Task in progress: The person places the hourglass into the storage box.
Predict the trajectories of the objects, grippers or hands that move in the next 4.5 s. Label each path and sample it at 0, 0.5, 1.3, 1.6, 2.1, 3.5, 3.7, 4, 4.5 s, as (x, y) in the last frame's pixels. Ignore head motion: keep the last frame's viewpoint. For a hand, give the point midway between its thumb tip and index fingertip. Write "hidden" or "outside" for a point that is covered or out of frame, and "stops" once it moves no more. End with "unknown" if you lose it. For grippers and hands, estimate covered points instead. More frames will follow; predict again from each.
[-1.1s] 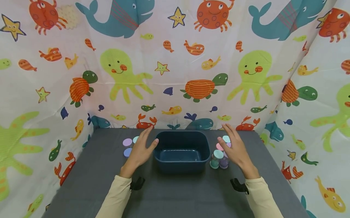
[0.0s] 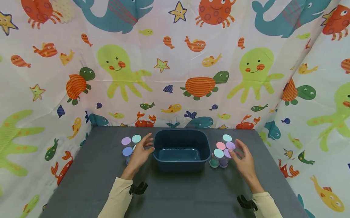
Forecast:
purple hourglass: (226, 160) (226, 160) (226, 160) (226, 161) (228, 162) (225, 140) (219, 138) (208, 135) (189, 133)
right hand: (233, 144) (232, 151) (229, 153) (229, 154) (232, 155) (230, 133) (224, 130) (212, 127) (193, 127)

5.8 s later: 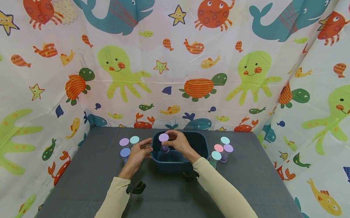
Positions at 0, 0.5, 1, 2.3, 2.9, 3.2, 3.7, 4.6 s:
right hand: (165, 138) (165, 142) (165, 144) (169, 141) (183, 134) (196, 132) (216, 133) (233, 142)

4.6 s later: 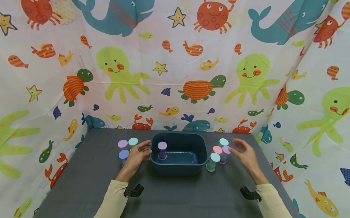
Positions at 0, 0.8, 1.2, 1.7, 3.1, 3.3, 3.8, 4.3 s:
purple hourglass: (224, 156) (224, 156) (225, 156) (225, 156) (236, 147) (234, 146) (226, 140) (213, 136)
right hand: (231, 143) (227, 148) (227, 148) (227, 149) (239, 140) (237, 138) (229, 132) (217, 130)

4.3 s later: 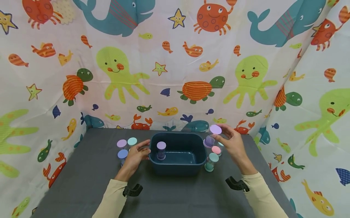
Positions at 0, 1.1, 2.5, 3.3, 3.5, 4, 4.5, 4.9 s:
purple hourglass: (212, 136) (186, 140) (174, 147) (172, 150) stops
right hand: (216, 130) (188, 134) (174, 141) (173, 145) (173, 145) (173, 145) (177, 140) (183, 136)

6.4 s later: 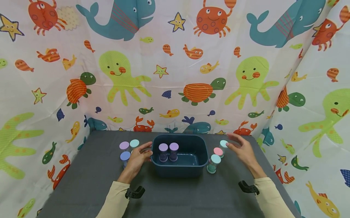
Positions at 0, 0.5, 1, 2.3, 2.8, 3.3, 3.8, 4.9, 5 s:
mint green hourglass: (223, 148) (223, 148) (223, 148) (227, 146) (231, 139) (227, 134) (219, 135) (200, 138) (199, 139)
right hand: (227, 138) (230, 141) (227, 141) (230, 140) (234, 132) (230, 127) (223, 128) (204, 131) (201, 132)

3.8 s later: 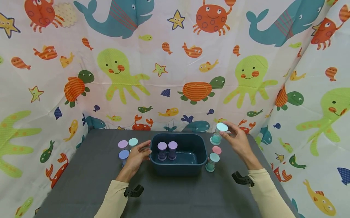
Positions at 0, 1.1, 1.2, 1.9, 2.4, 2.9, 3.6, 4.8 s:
mint green hourglass: (218, 134) (199, 137) (198, 138) (184, 141) (184, 143) (183, 143) (183, 145) (182, 150)
right hand: (222, 127) (203, 130) (201, 131) (186, 135) (186, 136) (184, 138) (184, 139) (183, 146)

